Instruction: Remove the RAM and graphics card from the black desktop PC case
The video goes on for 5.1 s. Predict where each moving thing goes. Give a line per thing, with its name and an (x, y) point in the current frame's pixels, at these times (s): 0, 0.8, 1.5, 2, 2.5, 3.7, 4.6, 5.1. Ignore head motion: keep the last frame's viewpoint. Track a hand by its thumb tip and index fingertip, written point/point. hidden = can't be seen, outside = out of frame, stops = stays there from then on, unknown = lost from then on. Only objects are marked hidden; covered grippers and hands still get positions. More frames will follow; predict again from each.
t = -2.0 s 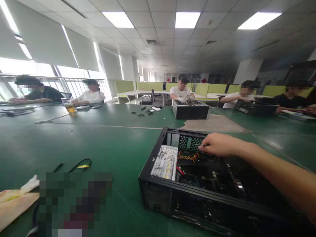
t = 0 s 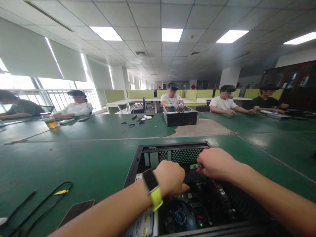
black open desktop PC case: (190, 197) (159, 166) (130, 136) stops
green RAM stick: (197, 166) (194, 175) (207, 206) (182, 197) (182, 199) (180, 194) (181, 195) (185, 196)
red and black graphics card: hidden (263, 202) (263, 202) (263, 202) (233, 184) (193, 186) stops
left hand: (187, 192)/(176, 185) (157, 177)/(160, 160) (202, 227)/(200, 224) (179, 207)/(176, 212) (179, 207)/(176, 213) (179, 202)/(176, 201) (179, 203)/(178, 200) (190, 209)/(184, 189)
right hand: (202, 174)/(205, 171) (188, 174)/(187, 161) (204, 185)/(192, 188) unknown

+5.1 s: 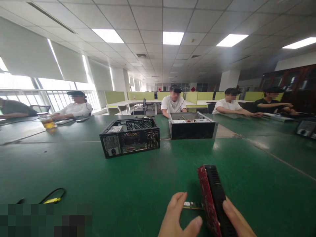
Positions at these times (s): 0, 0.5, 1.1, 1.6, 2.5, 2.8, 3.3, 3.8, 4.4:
red and black graphics card: (214, 201) (188, 191) (189, 191) (203, 208) (202, 202) (202, 202) (202, 203) stops
left hand: (201, 222)/(192, 198) (194, 209)/(187, 193) (186, 203)/(185, 196) (188, 210)/(186, 193) (192, 208)/(184, 190) (191, 206)/(184, 190) (193, 208)/(185, 191) (192, 208)/(185, 192) (194, 210)/(186, 192)
right hand: (222, 202)/(209, 190) (207, 221)/(199, 207) (205, 208)/(194, 223) (214, 210)/(204, 200) (226, 217)/(215, 198) (219, 215)/(209, 190) (220, 219)/(211, 189) (226, 216)/(218, 215) (219, 218)/(209, 190)

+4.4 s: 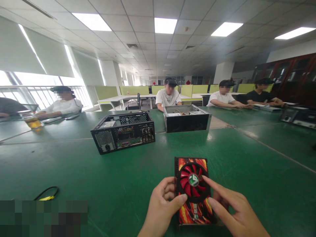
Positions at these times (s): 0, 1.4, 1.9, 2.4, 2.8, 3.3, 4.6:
right hand: (211, 201)/(203, 177) (214, 198)/(205, 179) (214, 197)/(205, 179) (214, 199)/(206, 177) (220, 197)/(209, 196) (217, 197)/(206, 179) (218, 196)/(207, 178)

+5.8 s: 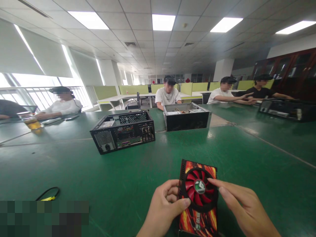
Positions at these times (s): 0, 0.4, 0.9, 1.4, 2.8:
red and black graphics card: (198, 197) (197, 196) (194, 188) (194, 188) (190, 187)
left hand: (191, 202)/(186, 185) (190, 199)/(185, 184) (186, 193)/(182, 179) (187, 193)/(182, 179) (183, 190)/(179, 180)
right hand: (221, 191)/(208, 182) (219, 191)/(208, 184) (217, 197)/(205, 182) (216, 197)/(204, 181) (213, 199)/(202, 183)

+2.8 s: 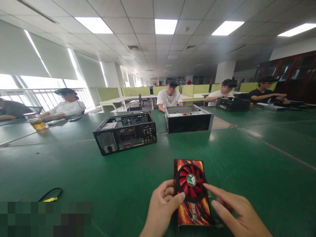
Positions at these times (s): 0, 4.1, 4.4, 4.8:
black open desktop PC case: (126, 133) (162, 178) (212, 235) (209, 226)
red and black graphics card: (192, 191) (51, 184) stops
left hand: (185, 194)/(181, 183) (206, 195)/(191, 187) outside outside

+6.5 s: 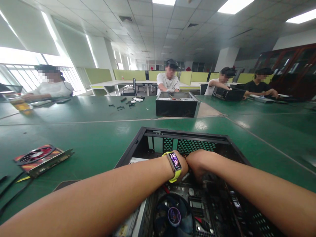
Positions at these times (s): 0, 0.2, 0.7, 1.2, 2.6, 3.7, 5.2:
right hand: (202, 186)/(194, 175) (203, 185)/(195, 175) (205, 185)/(199, 178) (206, 187)/(201, 177) (204, 183)/(200, 176) stops

